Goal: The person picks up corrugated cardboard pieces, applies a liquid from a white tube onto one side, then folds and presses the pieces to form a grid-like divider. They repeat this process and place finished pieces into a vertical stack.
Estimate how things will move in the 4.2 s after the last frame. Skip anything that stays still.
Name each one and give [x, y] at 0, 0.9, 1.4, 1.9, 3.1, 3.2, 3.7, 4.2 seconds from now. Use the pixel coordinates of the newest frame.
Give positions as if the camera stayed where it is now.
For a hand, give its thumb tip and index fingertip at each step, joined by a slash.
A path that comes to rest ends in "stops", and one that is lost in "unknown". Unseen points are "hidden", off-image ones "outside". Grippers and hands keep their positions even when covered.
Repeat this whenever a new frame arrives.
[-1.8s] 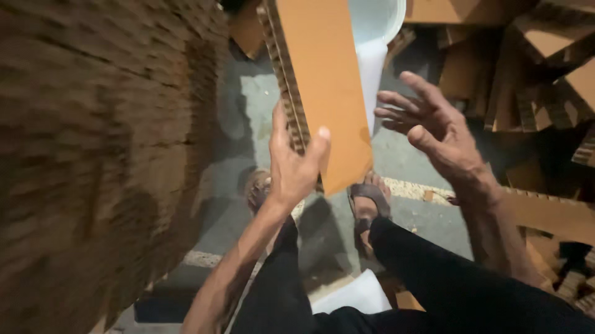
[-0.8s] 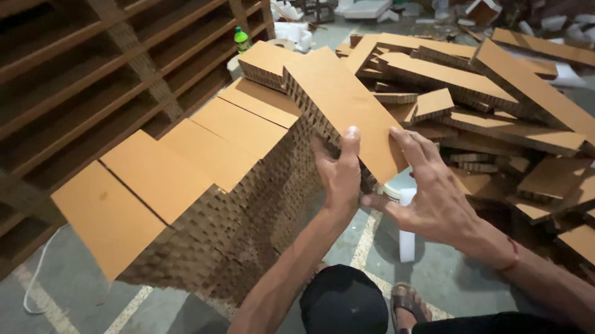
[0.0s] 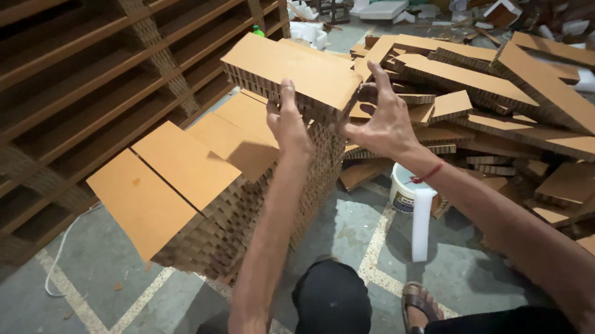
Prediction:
double-layer honeycomb cardboard block: [290, 76] [268, 83] [275, 86] [286, 86] [286, 86] [286, 86] [286, 86] hidden
left hand: [285, 83]/[282, 84] [259, 78]/[259, 82] [263, 77]/[261, 81] [308, 111]/[249, 95] [305, 124]/[254, 89] [305, 125]/[254, 89] [308, 123]/[256, 91] [385, 169]/[359, 124]
right hand: [332, 129]/[371, 61] [389, 106]/[419, 76] [389, 120]/[409, 95] [385, 123]/[406, 97] [391, 133]/[410, 103] [391, 134]/[409, 104] [392, 138]/[407, 112] [413, 151]/[416, 143]

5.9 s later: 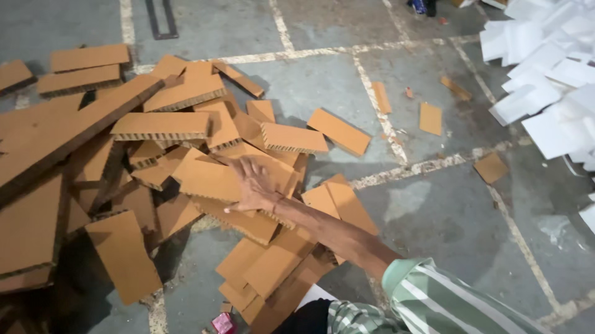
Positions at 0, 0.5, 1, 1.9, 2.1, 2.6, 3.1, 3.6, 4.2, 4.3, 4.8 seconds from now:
rectangular honeycomb cardboard piece: [221, 183] [226, 183] [197, 293] outside outside outside outside outside outside outside outside
rectangular honeycomb cardboard piece: hidden hidden [202, 250] outside stops
right hand: [228, 211]/[232, 158] [232, 183]/[244, 147] [209, 282]/[202, 241] outside outside outside outside outside outside outside outside

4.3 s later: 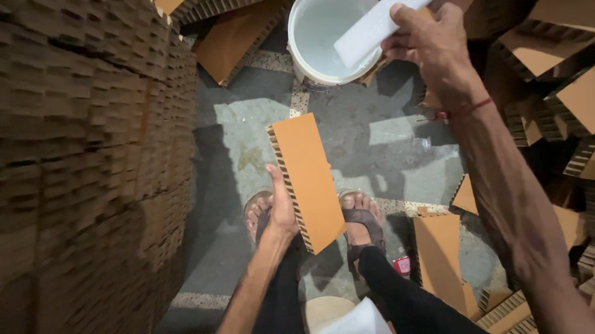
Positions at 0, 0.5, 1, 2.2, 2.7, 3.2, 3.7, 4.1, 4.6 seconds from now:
white foam strip: [390, 20] [428, 83] [450, 130] [444, 186] [480, 150] [445, 184] [420, 213] [429, 141] [418, 208]
rectangular honeycomb cardboard piece: [306, 183] [314, 183] [315, 189] [323, 198] [319, 191] [312, 185] [296, 173] [311, 178] [300, 173]
left hand: [267, 166]/[320, 165] [282, 172]/[321, 173] [289, 182]/[321, 185] [296, 186]/[324, 191] [297, 188]/[326, 196] [285, 182]/[318, 180] [264, 165]/[304, 159] [283, 163]/[317, 161] [269, 162]/[306, 158]
right hand: [400, 7]/[394, 7] [374, 121]/[377, 106] [363, 144]/[371, 136] [360, 172]/[359, 157] [415, 147]/[424, 133] [368, 196]/[360, 182] [390, 239]/[359, 224] [346, 161]/[344, 146] [379, 233]/[349, 212]

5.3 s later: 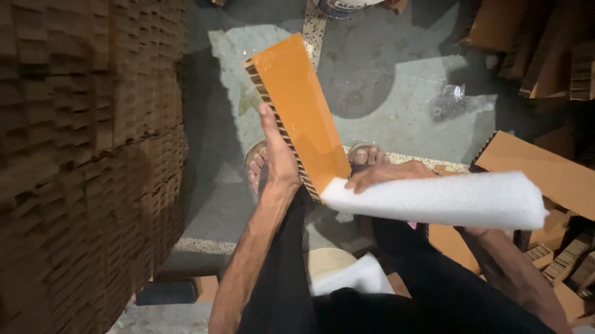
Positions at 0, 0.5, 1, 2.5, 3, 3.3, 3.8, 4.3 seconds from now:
white foam strip: [435, 199] [490, 46] [451, 155] [459, 176] [471, 128] [461, 170] [457, 170] [463, 137]
rectangular honeycomb cardboard piece: [298, 117] [316, 131] [299, 127] [285, 116] [281, 104] [267, 98] [261, 93] [279, 102]
left hand: [259, 109]/[309, 103] [279, 121]/[328, 115] [266, 128]/[305, 116] [249, 121]/[289, 103] [239, 112]/[274, 88] [224, 111]/[253, 80] [268, 125]/[230, 94] [241, 116]/[275, 88]
right hand: [397, 234]/[359, 196] [378, 73]/[389, 52] [382, 175]/[384, 158] [382, 193]/[385, 166] [372, 152]/[373, 126] [401, 181]/[382, 169] [374, 188]/[370, 168] [359, 148]/[356, 132]

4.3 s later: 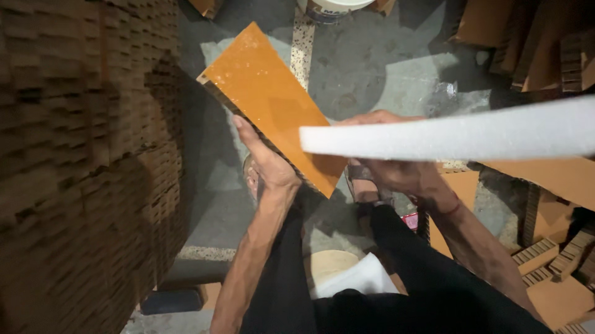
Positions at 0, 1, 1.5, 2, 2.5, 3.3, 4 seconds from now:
white foam strip: [451, 136] [462, 49] [452, 130] [443, 198] [448, 90] [468, 71] [480, 140]
rectangular honeycomb cardboard piece: [272, 109] [311, 131] [309, 129] [273, 119] [293, 120] [293, 122] [251, 111]
left hand: [235, 125]/[268, 96] [283, 132]/[319, 132] [280, 131]/[312, 127] [232, 121]/[274, 102] [253, 120]/[294, 102] [252, 125]/[289, 108] [204, 134]/[248, 94]
right hand: [350, 151]/[347, 136] [363, 75]/[371, 81] [354, 158]/[346, 137] [411, 223]/[361, 195] [352, 130]/[334, 109] [367, 104]/[351, 68] [394, 172]/[386, 150]

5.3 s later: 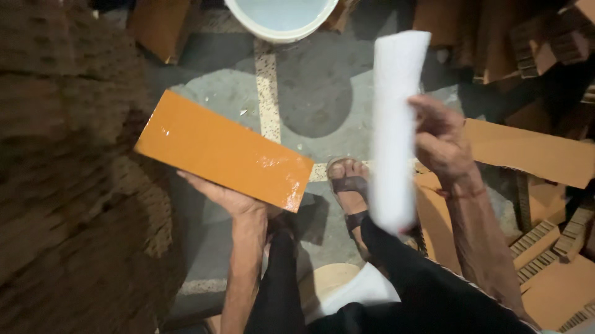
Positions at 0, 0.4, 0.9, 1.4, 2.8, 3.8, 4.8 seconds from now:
white foam strip: [396, 130] [331, 74] [330, 104] stops
rectangular honeycomb cardboard piece: [225, 150] [234, 153] [220, 157] [234, 157] [288, 167] stops
rectangular honeycomb cardboard piece: [439, 213] [439, 213] [439, 213] [453, 210] [307, 159] stops
left hand: [186, 175]/[197, 138] [188, 173]/[214, 133] [182, 168]/[217, 139] [186, 173]/[212, 151] [281, 155]/[288, 137] stops
right hand: [410, 130]/[407, 100] [344, 91]/[335, 85] [414, 139]/[420, 122] [427, 221]/[457, 183] [316, 169]/[311, 128] stops

